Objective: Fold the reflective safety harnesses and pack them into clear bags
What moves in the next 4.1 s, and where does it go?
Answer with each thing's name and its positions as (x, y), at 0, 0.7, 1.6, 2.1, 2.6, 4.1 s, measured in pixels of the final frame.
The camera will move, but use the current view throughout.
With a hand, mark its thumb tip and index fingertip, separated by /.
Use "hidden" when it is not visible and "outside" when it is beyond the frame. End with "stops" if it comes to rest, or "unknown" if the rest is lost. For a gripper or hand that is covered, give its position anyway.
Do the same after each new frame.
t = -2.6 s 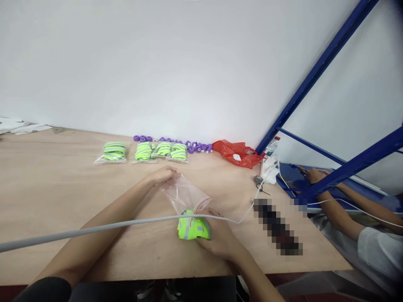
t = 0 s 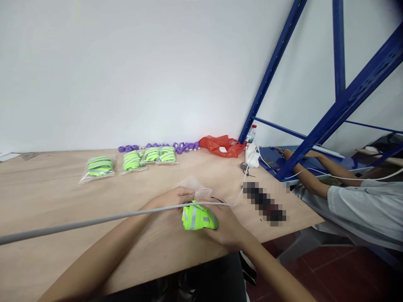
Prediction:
folded neon yellow reflective harness: (199, 218) (201, 206) (202, 208) (202, 183) (196, 181) (182, 183)
clear plastic zip bag: (195, 190) (190, 183) (181, 182) (196, 157) (188, 159) (171, 169)
left hand: (199, 197)/(191, 206) (189, 206)/(182, 209) (199, 207)/(198, 210) (192, 182)/(194, 176) (191, 182)/(193, 183) (189, 179)/(189, 175)
right hand: (206, 227)/(193, 204) (203, 214)/(197, 196) (198, 210)/(195, 189) (202, 181)/(197, 170) (196, 179)/(195, 180) (193, 182)/(199, 169)

